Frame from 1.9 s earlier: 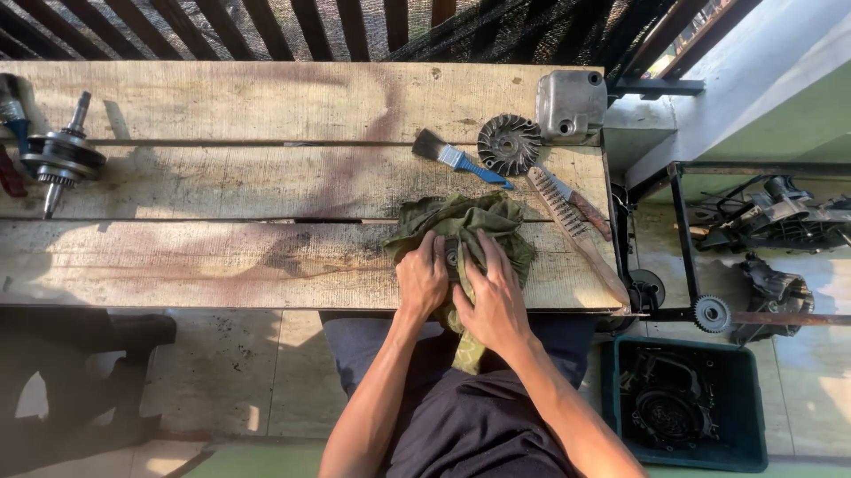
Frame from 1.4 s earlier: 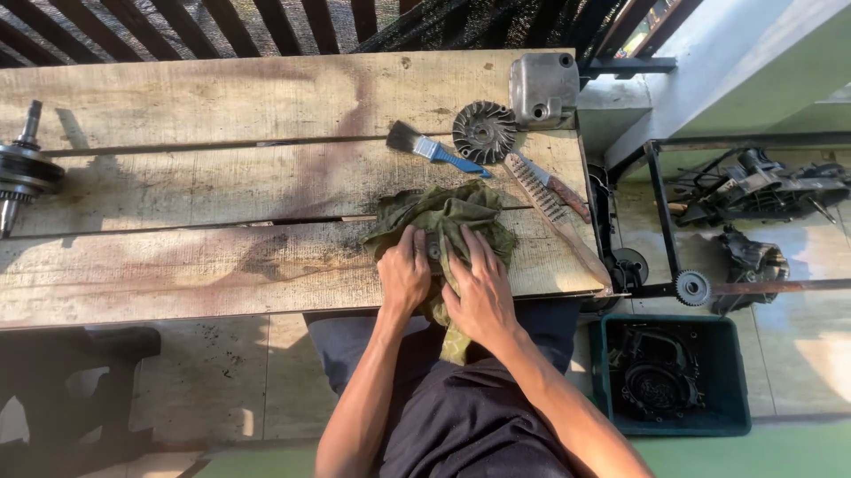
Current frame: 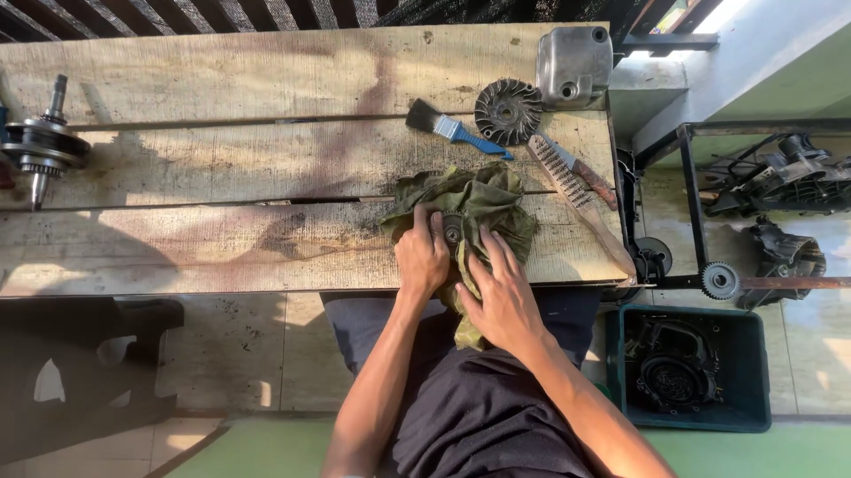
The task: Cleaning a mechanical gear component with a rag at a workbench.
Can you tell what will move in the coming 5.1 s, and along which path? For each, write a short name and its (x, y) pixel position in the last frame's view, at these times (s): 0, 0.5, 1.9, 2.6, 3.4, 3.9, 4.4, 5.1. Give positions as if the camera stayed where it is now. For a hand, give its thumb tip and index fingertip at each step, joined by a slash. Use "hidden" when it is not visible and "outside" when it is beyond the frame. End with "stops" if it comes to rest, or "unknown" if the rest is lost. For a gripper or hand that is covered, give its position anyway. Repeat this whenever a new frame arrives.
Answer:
right hand: (458, 284)/(465, 257) (467, 263)/(460, 226) (476, 249)/(485, 225) (470, 227)/(471, 226) (467, 246)/(463, 247) (445, 221)/(446, 223) (461, 227)/(465, 221) (484, 255)/(468, 248)

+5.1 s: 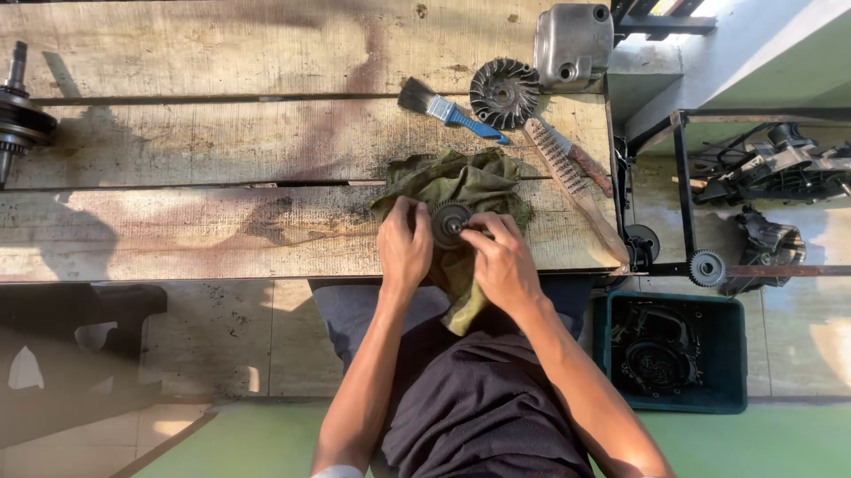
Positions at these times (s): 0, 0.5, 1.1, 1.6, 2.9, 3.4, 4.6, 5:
metal gear with shaft: (451, 224) (447, 213) (438, 205) (450, 208) (450, 207) (449, 209) (394, 195) (418, 224)
olive green rag: (456, 194) (458, 192) (462, 194) (459, 189) (467, 224) (461, 230) (463, 229) (489, 222)
left hand: (421, 204)/(425, 208) (437, 182)/(436, 196) (414, 212)/(422, 185) (463, 232)/(451, 194) (465, 233)/(451, 198) (466, 235)/(450, 196) (358, 195)/(381, 186) (369, 229)/(439, 209)
right hand: (478, 241)/(462, 235) (472, 222)/(454, 221) (450, 229)/(443, 228) (470, 221)/(463, 214) (484, 236)/(476, 239) (465, 201)/(460, 195) (542, 233)/(543, 229) (590, 216)/(591, 211)

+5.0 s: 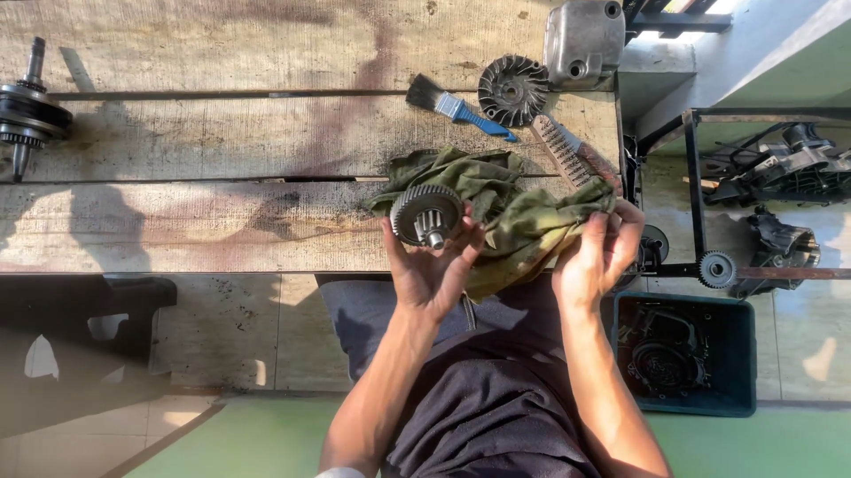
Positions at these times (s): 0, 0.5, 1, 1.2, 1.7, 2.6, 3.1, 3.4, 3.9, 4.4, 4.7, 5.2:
metal gear with shaft: (427, 216) (451, 214) (471, 232) (450, 232) (433, 238) (433, 235) (431, 225) (432, 231) (433, 226) (435, 227) stops
olive green rag: (499, 215) (447, 188) (444, 192) (451, 202) (456, 191) (458, 193) (461, 198) (458, 195) (460, 196) (471, 205) (458, 198) (458, 190)
left hand: (378, 220)/(448, 201) (418, 224)/(464, 213) (456, 220)/(478, 218) (429, 207)/(460, 203) (413, 209)/(438, 206) (419, 207)/(441, 206) (412, 201)/(436, 194) (421, 202)/(444, 197) (412, 205)/(440, 197) (407, 212)/(436, 203) (407, 210)/(426, 208) (427, 209)/(441, 208)
right hand: (601, 210)/(603, 205) (452, 235)/(440, 223) (465, 196)/(477, 212) (475, 192)/(455, 192) (429, 205)/(442, 224) (439, 220)/(445, 213) (456, 230)/(448, 224) (449, 227)/(448, 216) (448, 229)/(453, 220) (496, 216)/(493, 213) (425, 234)/(432, 217) (442, 212)/(453, 215)

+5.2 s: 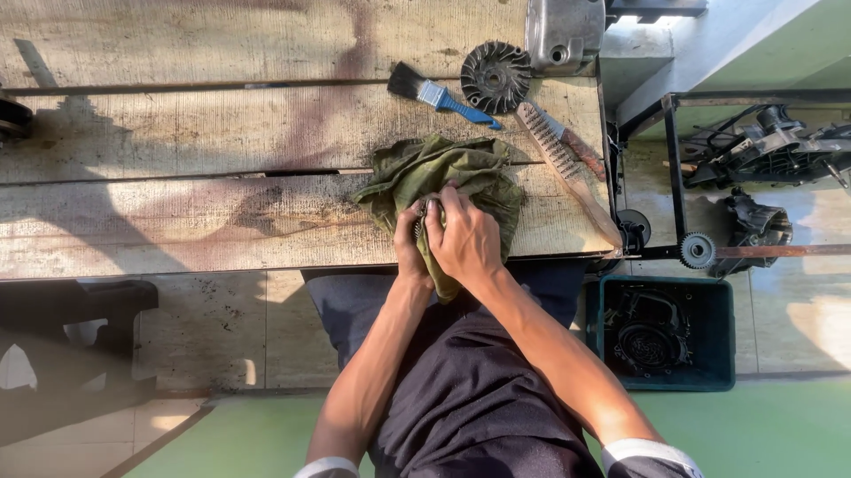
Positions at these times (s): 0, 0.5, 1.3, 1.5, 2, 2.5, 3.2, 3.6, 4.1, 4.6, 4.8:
metal gear with shaft: (428, 219) (420, 223) (415, 219) (421, 217) (418, 219) (419, 223) (430, 209) (421, 220) (412, 226) (420, 221) (420, 224)
left hand: (414, 200)/(429, 199) (408, 195)/(431, 189) (399, 195)/(429, 184) (404, 193)/(432, 191) (392, 200)/(420, 194) (396, 194)/(425, 188) (413, 195)/(434, 192) (398, 195)/(426, 192) stops
right hand: (429, 204)/(441, 206) (429, 234)/(430, 209) (441, 223)/(438, 216) (443, 221)/(440, 223) (447, 235)/(447, 230) (454, 226)/(433, 210) (424, 248)/(415, 212) (451, 255)/(440, 249) (419, 216)/(410, 205) (434, 228)/(448, 230) (432, 250)/(457, 259)

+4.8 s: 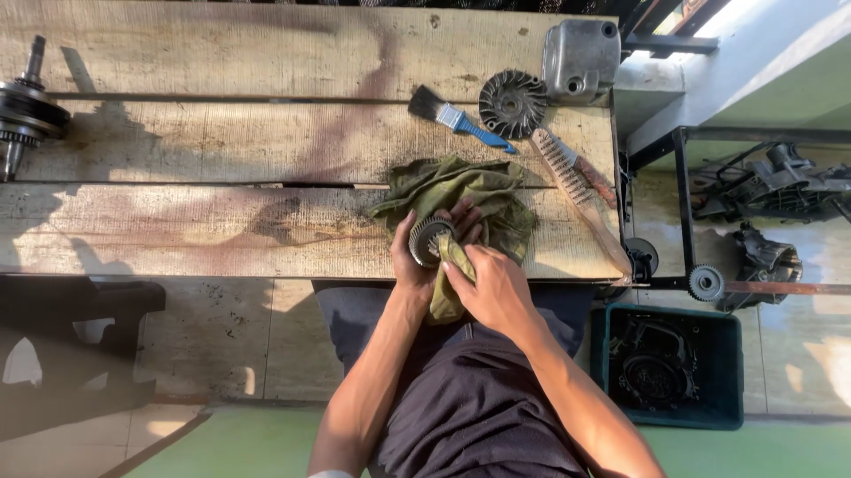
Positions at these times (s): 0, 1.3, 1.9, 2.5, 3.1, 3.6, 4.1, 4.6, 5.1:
metal gear with shaft: (432, 242) (430, 240) (424, 238) (423, 238) (420, 239) (418, 242) (436, 222) (420, 238) (424, 244)
olive green rag: (463, 202) (456, 200) (468, 210) (465, 209) (465, 209) (456, 205) (463, 212) (463, 221) (457, 208)
left hand: (408, 211)/(445, 216) (409, 219)/(441, 217) (401, 212)/(435, 210) (400, 212)/(434, 210) (395, 213)/(430, 210) (400, 214)/(435, 210) (398, 217)/(433, 205) (392, 212)/(428, 206) (399, 203)/(444, 186)
right hand: (444, 268)/(467, 278) (472, 253)/(447, 229) (435, 292)/(421, 262) (447, 277)/(437, 257) (451, 274)/(443, 255) (455, 260)/(434, 231) (420, 262)/(409, 228) (469, 245)/(472, 236) (429, 233)/(427, 215)

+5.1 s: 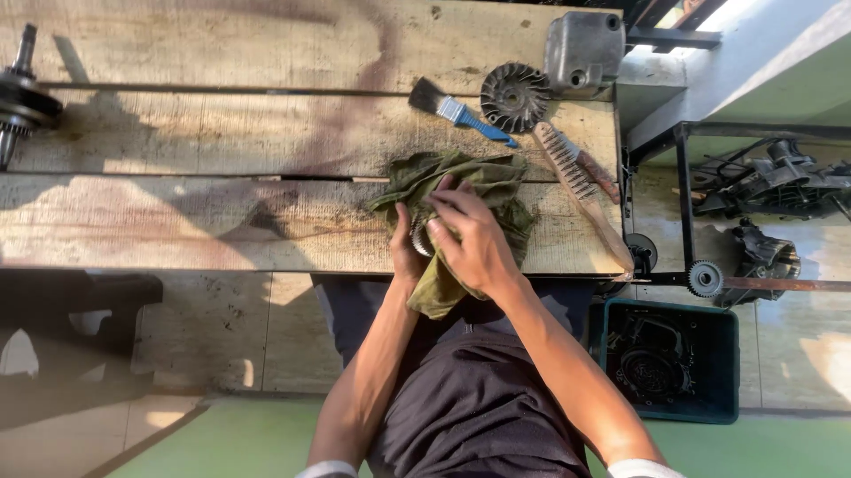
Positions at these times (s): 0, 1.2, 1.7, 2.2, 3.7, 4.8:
olive green rag: (459, 199) (480, 203) (438, 227) (468, 210) stops
left hand: (400, 193)/(446, 176) (385, 206)/(438, 200) (407, 203)/(430, 179) (421, 201)/(438, 182) (377, 207)/(430, 181) (385, 203)/(439, 183)
right hand: (430, 224)/(428, 206) (455, 270)/(452, 259) (443, 208)/(440, 185) (431, 271)/(419, 249) (445, 286)/(442, 288) (448, 262)/(448, 235)

